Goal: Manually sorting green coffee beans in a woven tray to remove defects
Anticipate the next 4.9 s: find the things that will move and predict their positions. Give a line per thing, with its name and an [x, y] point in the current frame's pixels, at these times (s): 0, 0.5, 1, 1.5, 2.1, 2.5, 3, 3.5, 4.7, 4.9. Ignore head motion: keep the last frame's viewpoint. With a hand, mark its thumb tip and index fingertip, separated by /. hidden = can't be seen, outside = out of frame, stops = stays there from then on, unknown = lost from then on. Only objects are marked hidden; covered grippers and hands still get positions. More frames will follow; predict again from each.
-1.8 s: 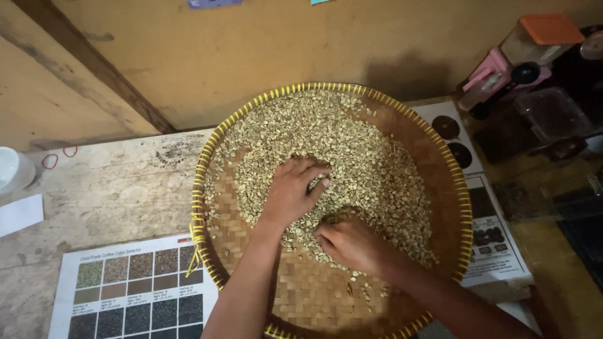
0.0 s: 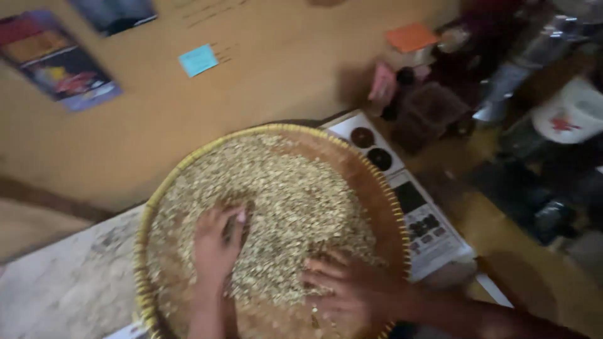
pile of green coffee beans: [269, 218] [262, 209] [264, 206] [261, 215] stops
left hand: [242, 217]/[243, 209] [212, 209]/[210, 200] [198, 212]/[194, 203] [299, 231]/[298, 212] [263, 226]/[255, 216] [319, 245]/[314, 228] [267, 222]/[266, 212] [266, 219]/[258, 204] [262, 222]/[260, 209] [222, 212]/[209, 199]
right hand: [328, 302]/[311, 291] [273, 294]/[271, 282] [221, 258]/[216, 234] [299, 204]/[289, 193] [295, 217]/[290, 197] [315, 190]/[309, 178] [338, 254]/[327, 242] [356, 286]/[342, 292] [317, 259]/[304, 234] [320, 245]/[309, 236]

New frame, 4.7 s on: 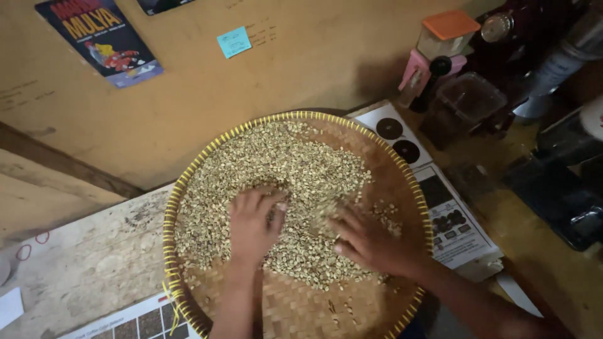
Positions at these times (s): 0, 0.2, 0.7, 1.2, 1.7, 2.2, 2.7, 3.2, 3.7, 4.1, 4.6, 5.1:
left hand: [282, 207]/[281, 194] [244, 194]/[232, 181] [260, 197]/[250, 186] [259, 192]/[251, 181] [257, 193]/[251, 180] [256, 192]/[251, 180] [256, 192]/[249, 180] [254, 191]/[248, 179] [252, 193]/[245, 181] [281, 200]/[275, 183] [270, 213]/[268, 208] [253, 196]/[247, 180]
right hand: [334, 246]/[322, 221] [338, 233]/[327, 223] [339, 200]/[344, 202] [342, 199]/[341, 196] [346, 198]/[343, 197] [347, 196]/[347, 197] [345, 198]/[343, 196] [348, 195]/[351, 202] [330, 226]/[330, 234] [295, 196]/[295, 192] [307, 196]/[301, 187] [305, 201]/[297, 196]

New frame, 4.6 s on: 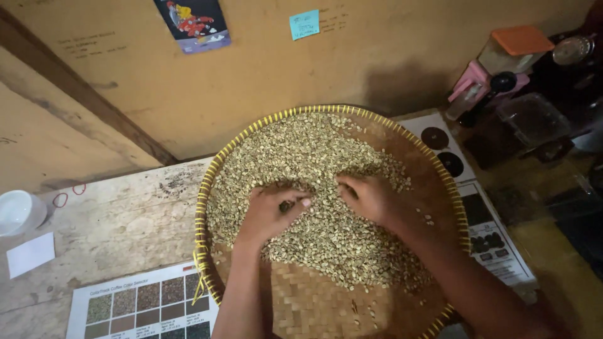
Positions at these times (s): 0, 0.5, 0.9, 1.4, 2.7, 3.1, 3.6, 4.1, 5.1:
left hand: [309, 203]/[305, 198] [292, 183]/[288, 166] [289, 181]/[287, 164] [288, 177]/[285, 162] [293, 185]/[289, 171] [292, 185]/[289, 173] [285, 178]/[282, 168] [299, 182]/[291, 169] [305, 203]/[315, 188]
right hand: [343, 191]/[337, 182] [339, 197]/[332, 190] [326, 180]/[321, 175] [335, 170]/[330, 172] [331, 227]/[319, 221] [325, 233]/[318, 234] [329, 228]/[321, 225] [325, 232]/[320, 228] [360, 220]/[358, 218]

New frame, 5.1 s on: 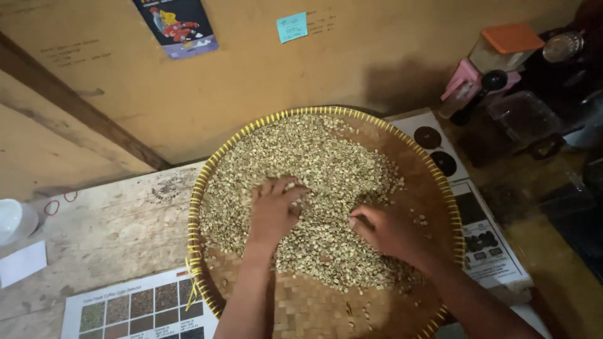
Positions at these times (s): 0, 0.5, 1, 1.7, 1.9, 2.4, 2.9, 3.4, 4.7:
left hand: [298, 206]/[308, 190] [280, 192]/[282, 181] [289, 189]/[287, 178] [289, 188]/[287, 178] [289, 188]/[288, 178] [289, 187]/[288, 178] [290, 188]/[289, 178] [289, 187]/[289, 178] [280, 185]/[285, 175]
right hand: [353, 221]/[351, 220] [356, 224]/[353, 220] [344, 210]/[343, 204] [339, 210]/[337, 208] [339, 210]/[337, 210] [338, 215]/[335, 210] [340, 210]/[334, 209] [352, 209]/[349, 217] [349, 307]/[326, 272]

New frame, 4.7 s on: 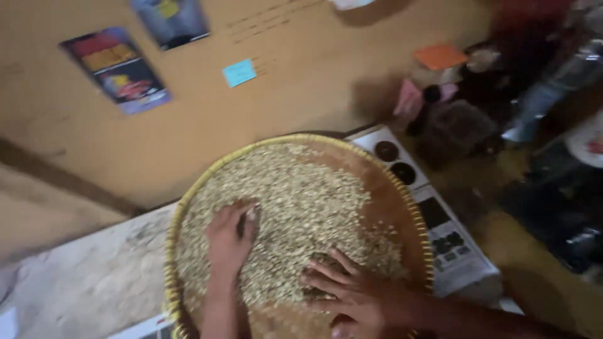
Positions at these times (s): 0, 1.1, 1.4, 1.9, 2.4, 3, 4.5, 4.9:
left hand: [250, 217]/[254, 206] [232, 209]/[231, 199] [294, 218]/[295, 203] [280, 224]/[278, 216] [315, 240]/[314, 227] [317, 243]/[312, 227] [316, 244]/[311, 224] [313, 241]/[310, 222]
right hand: [331, 329]/[304, 297] [286, 257]/[272, 235] [311, 220]/[307, 206] [317, 210]/[313, 194] [330, 246]/[328, 248] [330, 249]/[323, 242] [349, 221]/[342, 228] [330, 245]/[332, 247]

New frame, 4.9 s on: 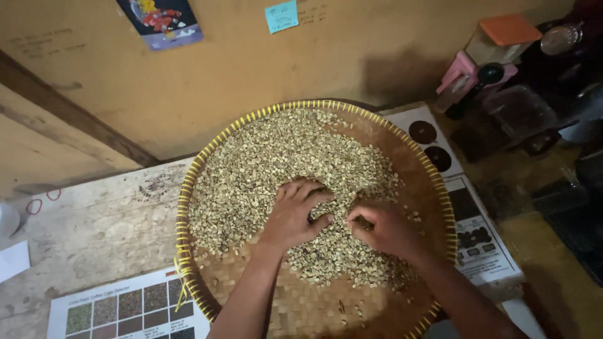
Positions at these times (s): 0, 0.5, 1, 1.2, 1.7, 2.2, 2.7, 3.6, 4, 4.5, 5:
left hand: [333, 217]/[333, 197] [294, 184]/[296, 169] [291, 181]/[290, 167] [292, 182]/[291, 168] [293, 182]/[291, 166] [292, 182]/[291, 167] [290, 181]/[289, 167] [291, 181]/[289, 165] [289, 180]/[288, 165] [359, 224]/[357, 202] [289, 198]/[292, 184]
right hand: [350, 224]/[351, 226] [326, 253]/[321, 251] [309, 255]/[302, 247] [309, 251]/[303, 249] [317, 250]/[318, 257] [324, 245]/[323, 250] [330, 256]/[317, 249] [318, 249]/[319, 251] [323, 254]/[325, 258] [362, 201]/[358, 197] [391, 202]/[385, 203]

